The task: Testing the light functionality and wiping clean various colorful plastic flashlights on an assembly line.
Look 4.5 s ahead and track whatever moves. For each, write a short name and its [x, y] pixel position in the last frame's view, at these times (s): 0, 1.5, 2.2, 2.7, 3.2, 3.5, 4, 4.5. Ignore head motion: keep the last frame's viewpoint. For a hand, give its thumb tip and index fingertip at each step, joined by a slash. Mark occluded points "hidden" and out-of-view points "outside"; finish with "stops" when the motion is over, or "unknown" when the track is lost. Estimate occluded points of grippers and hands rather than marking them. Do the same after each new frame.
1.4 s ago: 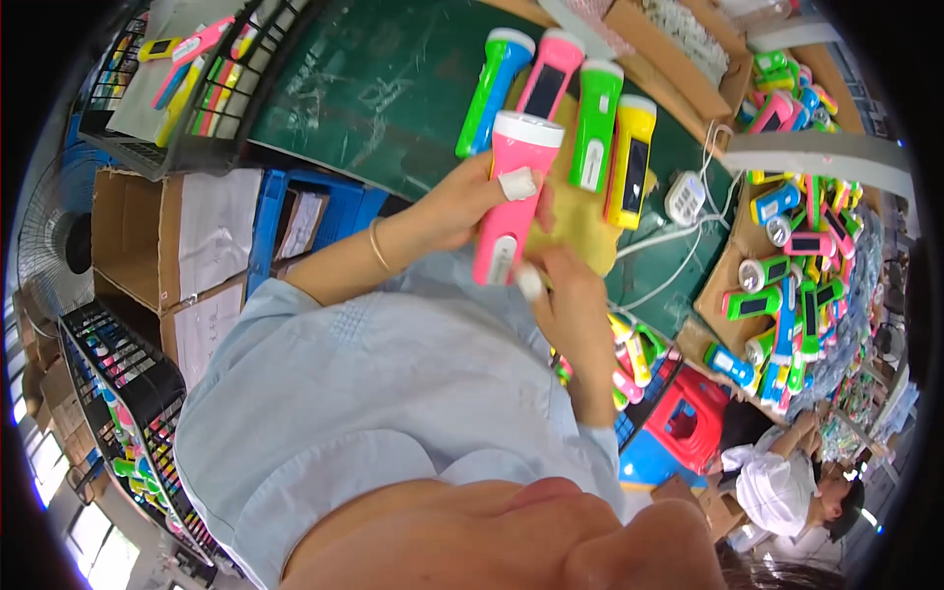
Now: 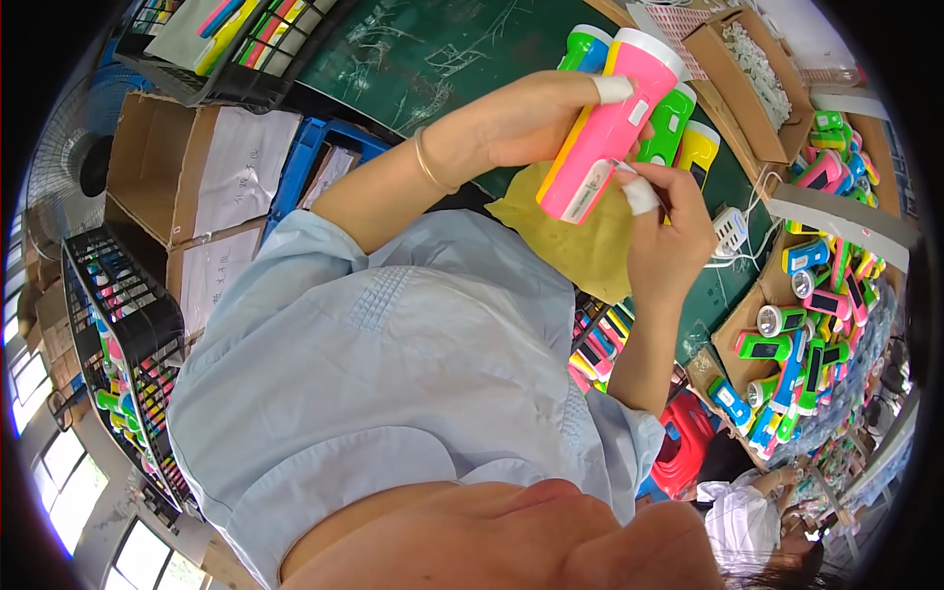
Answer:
pink and yellow flashlight: [608, 130] [619, 169] [633, 145] [603, 217] [581, 270] [583, 253] [625, 160] [625, 180]
white charging cable: [718, 264] [720, 264] [713, 263] [671, 271] [736, 257] [729, 264] [696, 264] [691, 266]
left hand: [630, 86]/[651, 111] [634, 213]/[648, 120] [631, 193]/[633, 110] [630, 251]/[641, 204] [614, 301]/[636, 284] [616, 281]/[624, 246] [664, 163]/[662, 131] [666, 143]/[660, 116]
right hand: [636, 185]/[642, 173] [670, 237]/[651, 249] [643, 185]/[643, 195] [703, 171]/[681, 158] [682, 221]/[655, 195] [647, 189]/[639, 180] [600, 206]/[618, 183] [614, 208]/[604, 195]

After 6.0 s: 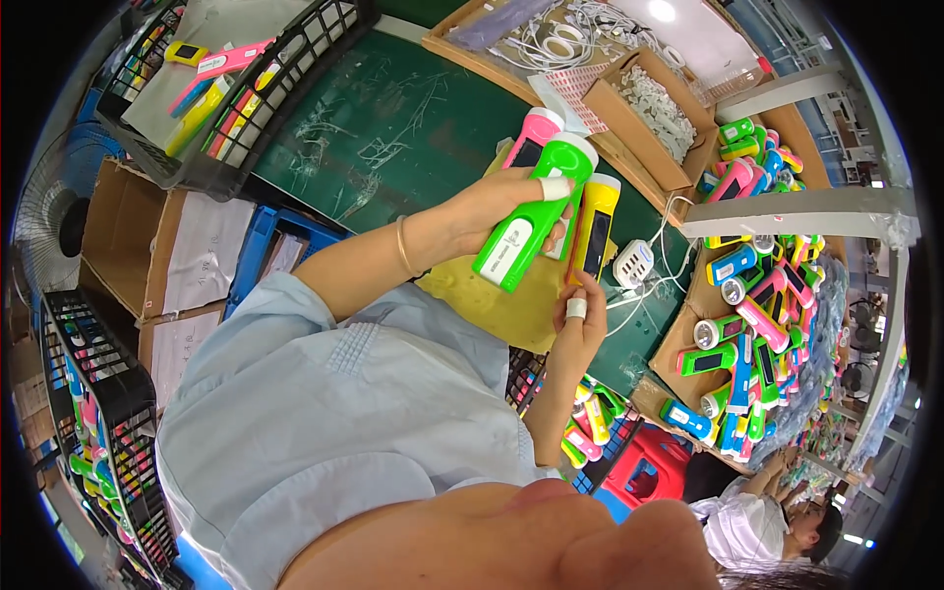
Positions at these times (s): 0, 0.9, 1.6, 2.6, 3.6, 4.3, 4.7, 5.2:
blue and green flashlight: [534, 215] [511, 108] [527, 185] [509, 239] [498, 190] [764, 311] [766, 286] [766, 286]
pink and blue flashlight: [529, 145] [529, 145] [529, 145] [529, 145] [529, 145] [531, 168] [561, 199] [517, 236]
white charging cable: [622, 302] [632, 298] [608, 294] [608, 303] [595, 301] [610, 315] stops
left hand: [566, 180]/[574, 195] [534, 128]/[507, 77] [541, 152]/[562, 159] [505, 286]/[514, 198] [522, 213]/[527, 158] [514, 217]/[504, 157] [509, 235]/[535, 265] [547, 230]/[552, 214]
right hand: [575, 289]/[574, 270] [567, 269]/[567, 259] [495, 309]/[490, 286] [546, 289]/[536, 298] [610, 290]/[627, 269] [748, 316]/[735, 318] [613, 262]/[606, 244] [538, 278]/[548, 254]

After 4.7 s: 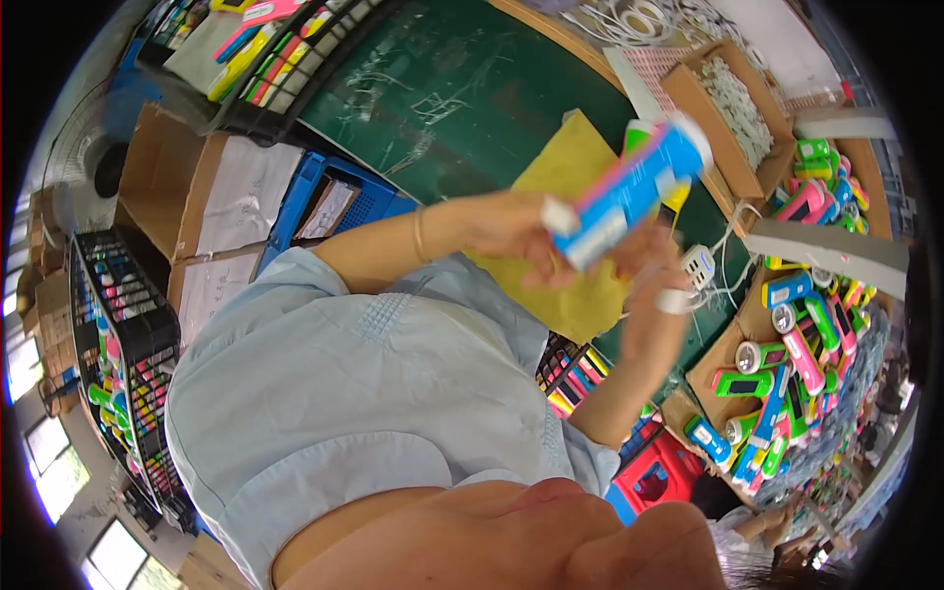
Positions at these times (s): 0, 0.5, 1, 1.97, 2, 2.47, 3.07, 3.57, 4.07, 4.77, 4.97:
pink and blue flashlight: [631, 192] [582, 221] [603, 215] [594, 171] [597, 180] [604, 177] [564, 287] [577, 256] [577, 237] [571, 204] [572, 263]
white charging cable: [655, 318] [652, 319] [670, 312] [675, 311] [674, 311] [661, 303] [646, 307] [659, 308] [673, 311] [631, 313] [629, 317]
left hand: [569, 219]/[591, 255] [611, 221]/[617, 204] [648, 202]/[641, 208] [623, 149]/[615, 141] [619, 150]/[622, 154] [621, 161]/[633, 169] [550, 313]/[604, 261] [560, 291]/[590, 222] [585, 270]/[606, 191] [589, 243]/[591, 181] [583, 296]/[593, 236]
right hand: [674, 269]/[668, 246] [592, 269]/[606, 245] [626, 294]/[631, 276] [613, 245]/[620, 240] [610, 243]/[618, 237] [553, 279]/[568, 257] [550, 271]/[580, 241] [601, 287]/[594, 290] [600, 270]/[597, 277] [665, 289]/[671, 257] [672, 235]/[660, 213]

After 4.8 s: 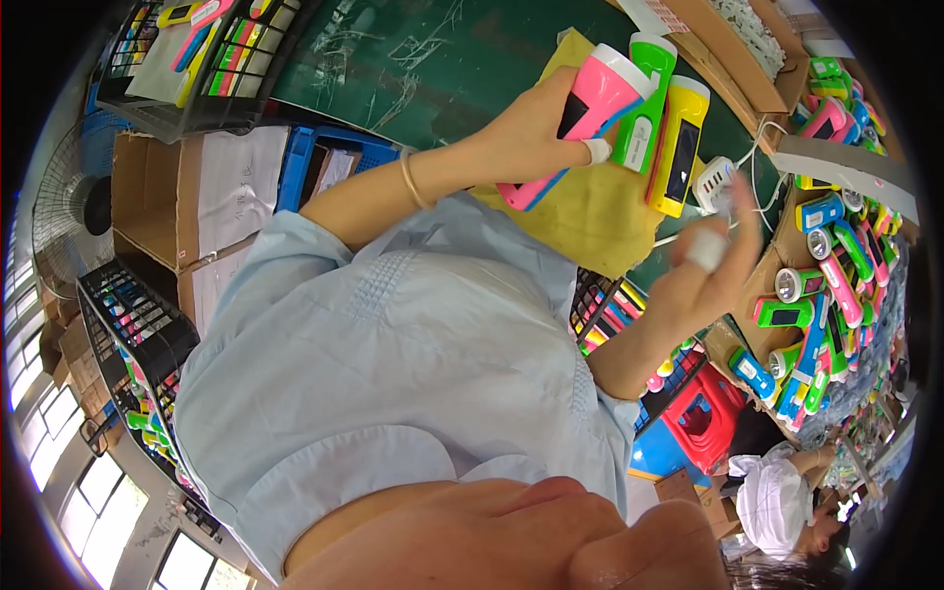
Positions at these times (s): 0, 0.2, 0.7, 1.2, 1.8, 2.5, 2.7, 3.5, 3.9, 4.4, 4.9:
pink and blue flashlight: [578, 127] [591, 193] [586, 184] [599, 180] [616, 125] [627, 137] [615, 139] [604, 133] [636, 157] [688, 185] [895, 227]
green and pink flashlight: [643, 106] [643, 106] [643, 106] [643, 106] [643, 106] [643, 106] [643, 106] [643, 106] [643, 106] [643, 106] [660, 86]
white USB charging hub: [714, 183] [714, 183] [714, 183] [714, 183] [714, 183] [714, 183] [714, 183] [714, 183] [714, 183] [714, 183] [765, 227]
white charging cable: [665, 240] [663, 245] [723, 229] [665, 244] [694, 239] [692, 234] [682, 241] [679, 238] [689, 235] [714, 229] [691, 230]
left hand: [606, 167]/[595, 99] [609, 226]/[609, 158] [608, 220]/[599, 157] [608, 214]/[608, 151] [613, 86]/[641, 73] [657, 101]/[654, 110] [636, 75]/[646, 110] [584, 51]/[623, 99] [665, 109]/[664, 129] [691, 159]/[681, 123] [634, 134]/[612, 63]
right hand: [699, 210]/[701, 173] [698, 148]/[680, 124] [657, 122]/[641, 140] [654, 121]/[646, 139] [586, 171]/[635, 161] [599, 174]/[594, 169] [584, 181]/[595, 180] [592, 154]/[585, 144] [647, 177]/[605, 161] [690, 208]/[654, 198] [883, 235]/[883, 225]

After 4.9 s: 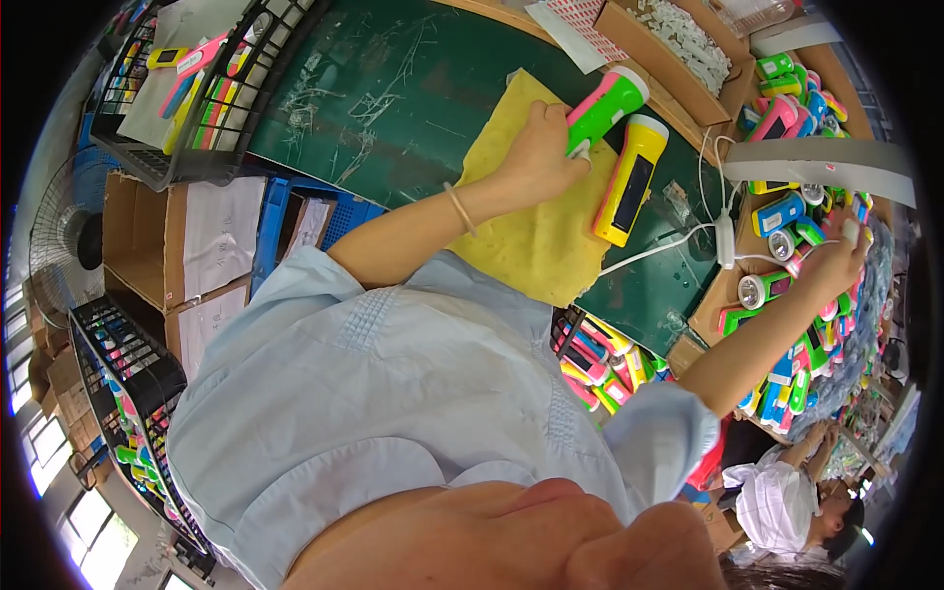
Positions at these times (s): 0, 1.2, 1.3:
pink and blue flashlight: [860, 211] [837, 227] [837, 227]
green and pink flashlight: [596, 117] [557, 154] [560, 151]
white USB charging hub: [724, 239] [701, 240] [701, 240]
left hand: [582, 165]/[559, 99] [592, 138]/[592, 111] [591, 143]/[589, 104]
right hand: [847, 223]/[847, 213] [608, 234]/[605, 216] [612, 231]/[601, 215]

